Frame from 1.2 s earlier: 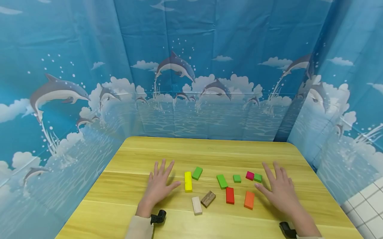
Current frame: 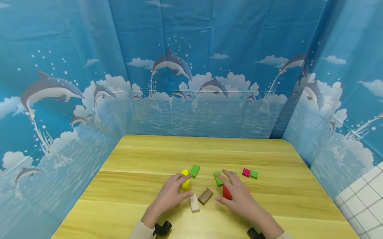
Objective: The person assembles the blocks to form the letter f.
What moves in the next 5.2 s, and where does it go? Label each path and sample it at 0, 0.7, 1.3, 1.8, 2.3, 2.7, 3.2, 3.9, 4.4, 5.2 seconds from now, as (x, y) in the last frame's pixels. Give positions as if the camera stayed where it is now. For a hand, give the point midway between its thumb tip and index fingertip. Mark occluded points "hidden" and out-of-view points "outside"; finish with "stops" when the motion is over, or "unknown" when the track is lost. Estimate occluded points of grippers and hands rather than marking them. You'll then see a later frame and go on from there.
pale wooden block: (194, 203) (194, 202) (195, 203) (204, 205) (206, 210) stops
left hand: (198, 185) (198, 202) (201, 205) (209, 206) (211, 212) (211, 211) (201, 189) (193, 180) (192, 180) (197, 178)
right hand: (221, 186) (201, 201) (202, 203) (211, 206) (212, 212) stops

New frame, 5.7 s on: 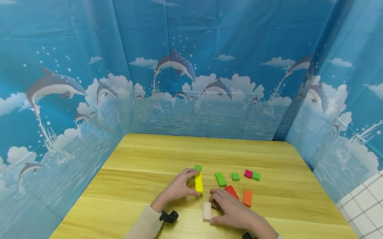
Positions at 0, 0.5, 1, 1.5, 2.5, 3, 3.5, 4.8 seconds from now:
yellow block: (199, 183) (205, 189) (206, 190) (206, 191) (204, 196) stops
dark brown wooden block: (215, 204) (215, 204) (215, 204) (215, 204) (215, 205) (215, 205) (214, 206) (210, 182)
left hand: (206, 182) (213, 189) (213, 190) (213, 190) (213, 194) (213, 200) (212, 203) (211, 203)
right hand: (214, 210) (215, 211) (216, 211) (216, 211) (217, 205) (218, 204) (217, 205) (214, 181)

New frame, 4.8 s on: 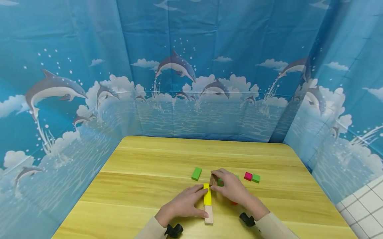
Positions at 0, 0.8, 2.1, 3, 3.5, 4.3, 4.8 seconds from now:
dark brown wooden block: (213, 181) (209, 177) (207, 177) stops
right hand: (217, 180) (212, 175) (210, 176) stops

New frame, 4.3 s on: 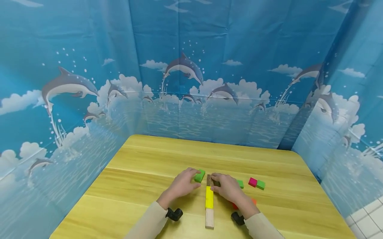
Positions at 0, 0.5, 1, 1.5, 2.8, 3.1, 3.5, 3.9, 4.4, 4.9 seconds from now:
left hand: (207, 178) (207, 174) (206, 173) (204, 172) (210, 176) (210, 176) (210, 176) (211, 176) (217, 186) unknown
right hand: (216, 182) (216, 182) (216, 181) (216, 181) (217, 180) (217, 181) (217, 181) (217, 180) (220, 176) (227, 182)

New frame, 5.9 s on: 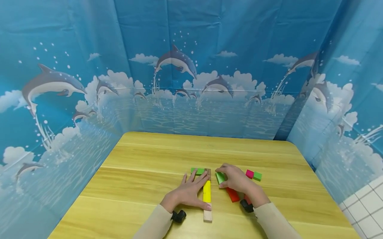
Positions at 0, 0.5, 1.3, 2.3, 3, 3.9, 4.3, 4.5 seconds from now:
right hand: (223, 179) (221, 178) (225, 172) (226, 170) (224, 172) (226, 172) (229, 171) (231, 174)

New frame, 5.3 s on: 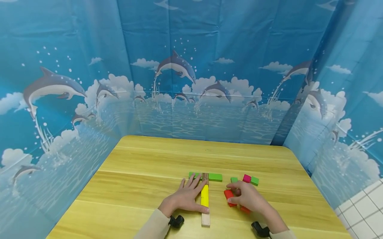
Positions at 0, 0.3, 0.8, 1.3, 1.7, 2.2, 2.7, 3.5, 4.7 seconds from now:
red block: (230, 198) (230, 198) (230, 197) (231, 197) (230, 197) (229, 197) (229, 196) (227, 183) (217, 164)
right hand: (232, 194) (232, 195) (233, 197) (234, 197) (233, 197) (231, 198) (231, 193) (231, 180) (221, 162)

